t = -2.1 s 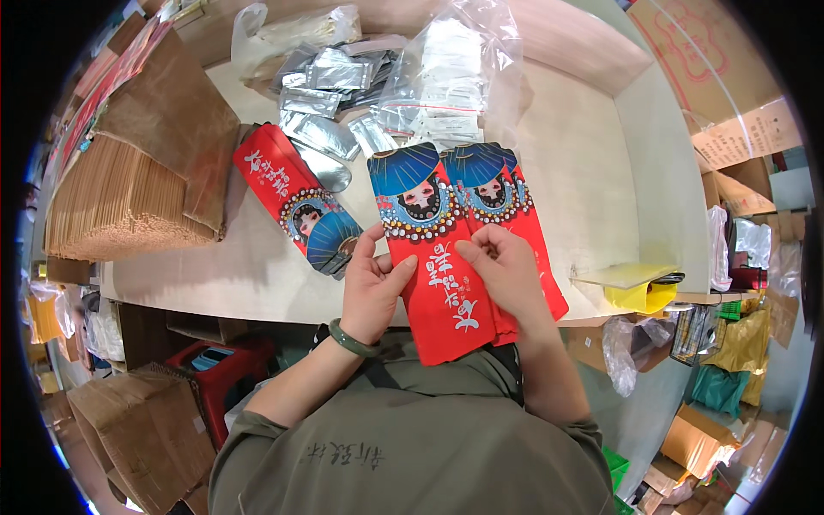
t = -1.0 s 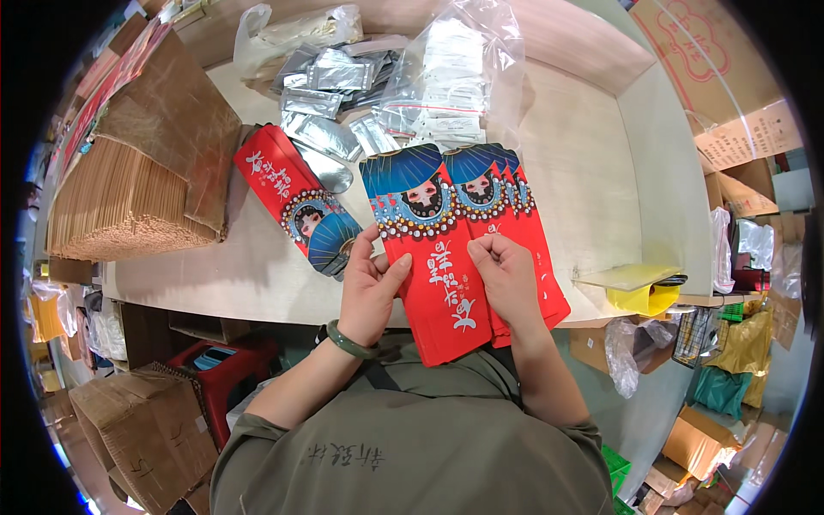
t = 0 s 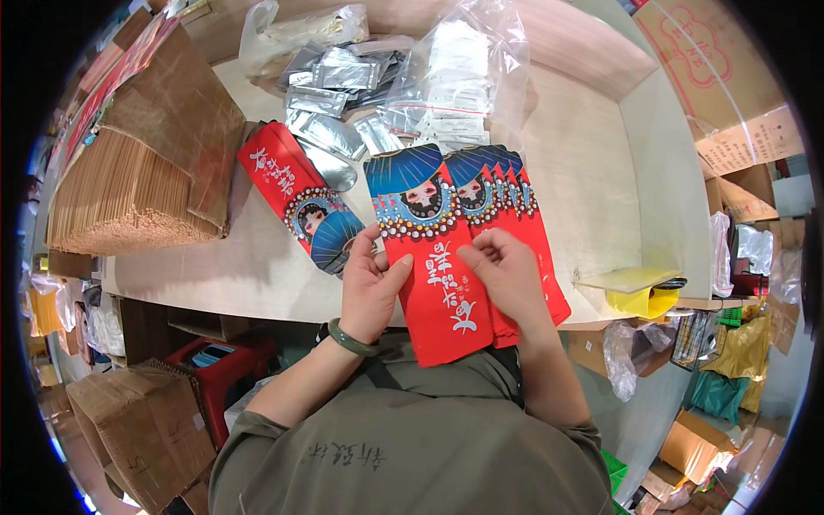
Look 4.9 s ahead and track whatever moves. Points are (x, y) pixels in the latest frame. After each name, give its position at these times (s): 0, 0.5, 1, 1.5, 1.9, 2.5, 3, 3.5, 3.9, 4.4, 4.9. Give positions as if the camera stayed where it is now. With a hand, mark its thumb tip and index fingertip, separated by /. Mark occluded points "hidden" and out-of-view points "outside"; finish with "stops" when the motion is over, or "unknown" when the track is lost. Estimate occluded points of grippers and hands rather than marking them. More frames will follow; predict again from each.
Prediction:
right hand: (475, 243)/(485, 245) (504, 224)/(513, 221) (465, 247)/(467, 255) (470, 247)/(470, 254) (470, 247)/(471, 259) (477, 240)/(482, 245) (482, 241)/(492, 240) (473, 249)/(476, 258) (471, 249)/(482, 247) (470, 252)/(474, 266) (474, 243)/(481, 249)

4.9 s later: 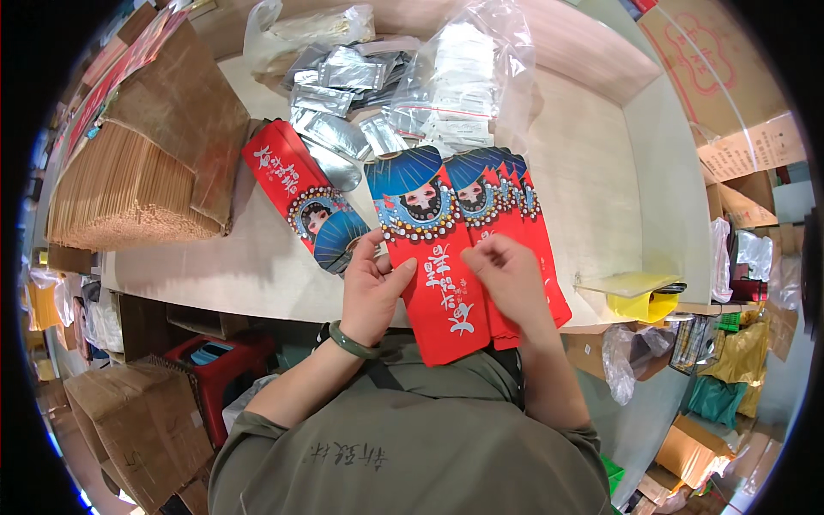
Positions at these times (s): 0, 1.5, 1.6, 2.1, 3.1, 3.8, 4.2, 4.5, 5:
small stack of red opera-face cards: (430, 255) (427, 252) (435, 252) (424, 249) (439, 252) (431, 246) (416, 242) (485, 229) hidden
left hand: (411, 263)/(395, 231) (412, 260)/(396, 230) (418, 262)/(402, 232) (412, 260)/(394, 229) (417, 260)/(408, 233) (409, 257)/(391, 227) (406, 252)/(393, 230) (369, 243)/(353, 215) (295, 194)/(277, 189)
right hand: (478, 245)/(485, 252) (500, 238)/(509, 236) (469, 253)/(478, 259) (519, 222)/(526, 223) (482, 245)/(477, 254) (470, 247)/(475, 256) (511, 229)/(524, 229) (500, 232)/(508, 223) (330, 216)/(346, 194)

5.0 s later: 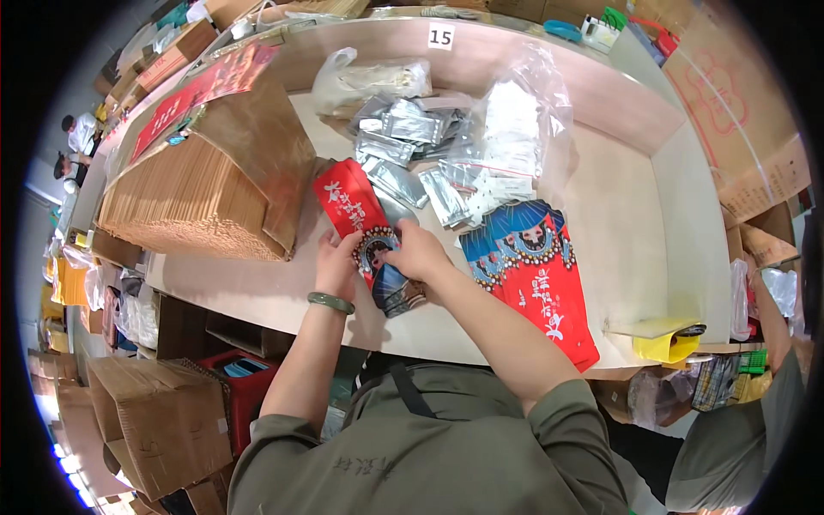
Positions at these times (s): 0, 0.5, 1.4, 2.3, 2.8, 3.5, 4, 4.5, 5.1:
medium stack of red opera-face cards: (367, 236) (363, 268) (462, 217) (455, 283) (461, 295) (449, 293) (473, 287) (454, 295) (458, 295)
navy opera-face card: hidden (380, 272) (475, 210) (456, 284) (472, 289) (544, 265) (504, 276) stops
left hand: (353, 232)/(334, 226) (368, 255)/(400, 249) (375, 249)/(453, 256) (448, 275)/(478, 278) (455, 290)/(466, 278) (428, 284)/(437, 270) (455, 286)/(461, 271) (451, 281)/(461, 272) (455, 292)/(462, 277)
right hand: (383, 255)/(399, 236) (397, 320)/(406, 299) (491, 274)/(486, 254) (467, 313)/(484, 310) (490, 295)/(492, 296) (565, 265)/(557, 269) (487, 294)/(491, 294) (479, 301)/(493, 300) (488, 298)/(490, 307)

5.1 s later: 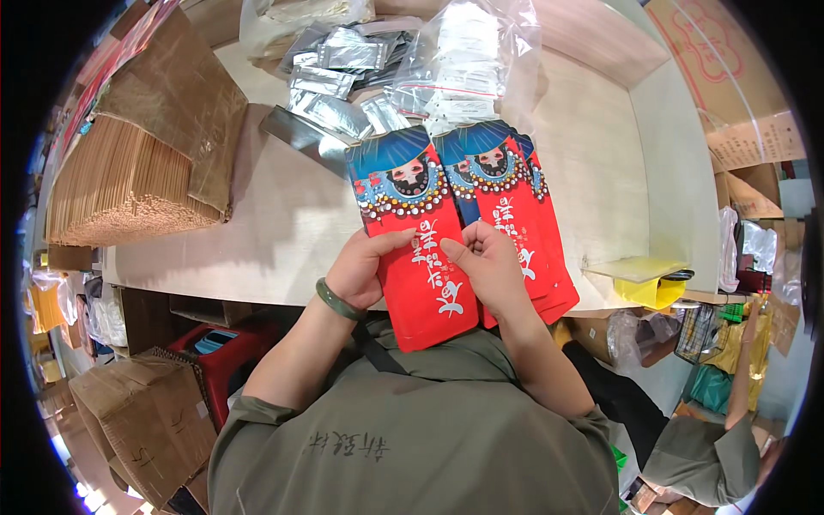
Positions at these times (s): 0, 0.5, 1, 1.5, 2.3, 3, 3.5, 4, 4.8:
thick stack of red opera-face cards: (510, 221) (510, 221) (510, 221) (510, 221) (510, 221) (499, 222) (511, 232) (498, 236) (503, 216)
medium stack of red opera-face cards: (413, 238) (406, 234) (409, 231) (423, 228) (417, 230) (299, 217) stops
left hand: (411, 233)/(420, 215) (408, 240)/(415, 214) (409, 231)/(417, 211) (418, 227)/(426, 210) (412, 229)/(416, 213) (303, 219)/(264, 192) (478, 241)/(465, 222) (451, 253)/(447, 225) (390, 234)/(360, 157)
right hand: (451, 238)/(454, 248) (512, 208)/(516, 213) (497, 210)/(496, 213) (461, 228)/(465, 234) (502, 211)/(508, 207) (520, 228)/(547, 203) (492, 244)/(513, 214) (473, 267)/(489, 218) (499, 245)/(494, 215)

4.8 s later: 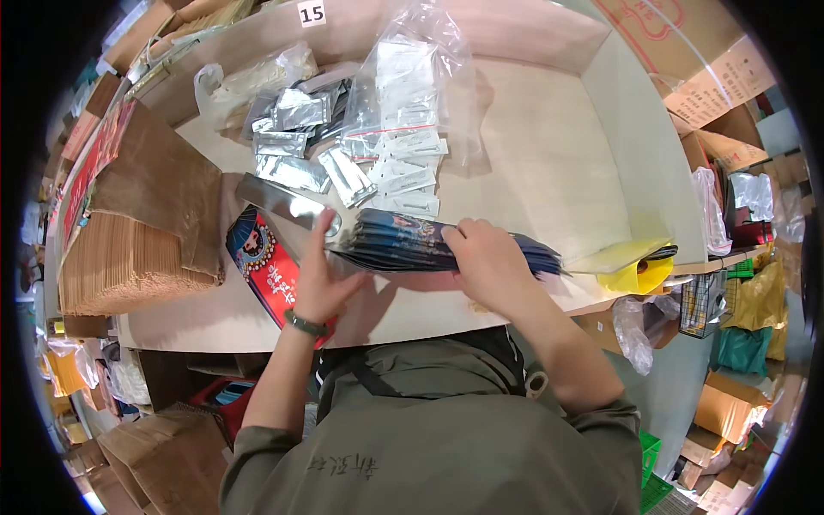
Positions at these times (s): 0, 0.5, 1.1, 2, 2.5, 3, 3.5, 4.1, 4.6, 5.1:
thick stack of red opera-face cards: (440, 246) (449, 259) (461, 261) (441, 251) (439, 257) (444, 255) (417, 257) (462, 273) (447, 272) (457, 268)
left hand: (363, 275)/(321, 211) (382, 286)/(391, 223) (371, 283)/(374, 227) (375, 275)/(387, 225) (413, 272)/(427, 253) (421, 274)/(434, 248) (422, 272)/(427, 250) (415, 274)/(416, 255) (413, 279)/(408, 259) (418, 280)/(425, 258)
right hand: (466, 266)/(456, 239) (460, 282)/(447, 253) (537, 260)/(523, 237) (503, 255)/(504, 235) (524, 243)/(497, 246) (472, 290)/(518, 237) (465, 298)/(500, 233) (551, 277)/(558, 264) (687, 308)/(688, 309) (702, 299)/(700, 297)

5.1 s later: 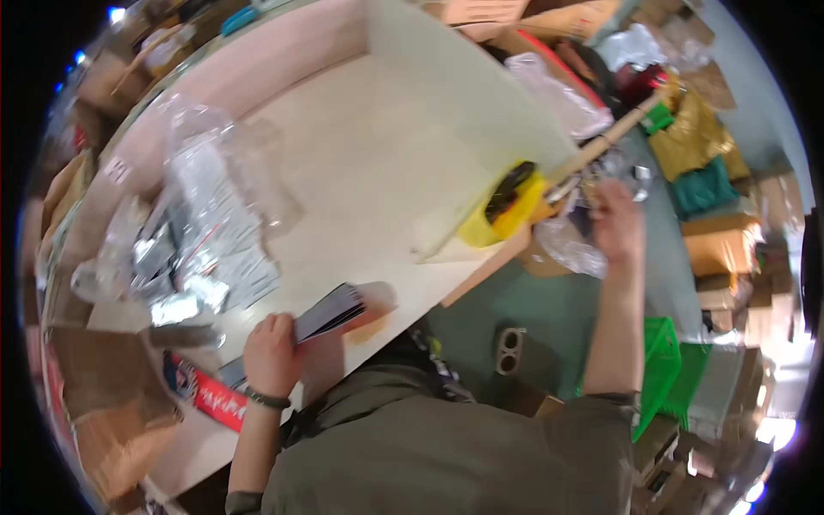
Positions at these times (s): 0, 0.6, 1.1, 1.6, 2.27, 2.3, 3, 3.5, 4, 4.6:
thick stack of red opera-face cards: (294, 335) (299, 335) (293, 337) (294, 337) (230, 329) (240, 330) (272, 366) (272, 357) (258, 353) (274, 346)
rubber band: hidden hidden hidden hidden (360, 284) (341, 261) (316, 306) (299, 339) (264, 286) hidden
left hand: (298, 345)/(291, 326) (300, 341)/(294, 327) (305, 341)/(297, 329) (310, 341)/(304, 329) (236, 343)/(230, 321) (247, 346)/(237, 327) (308, 359)/(281, 327) (302, 351)/(274, 323) (237, 327)/(219, 302) (229, 324)/(238, 313)
right hand: (607, 188)/(604, 187) (395, 385)/(398, 385) (409, 396)/(393, 396) (378, 334)/(366, 280) (350, 325)/(335, 278) (340, 318)/(323, 263) (320, 335)/(297, 315) (319, 333)/(284, 290) (295, 290)/(295, 259) (294, 373)/(308, 343)

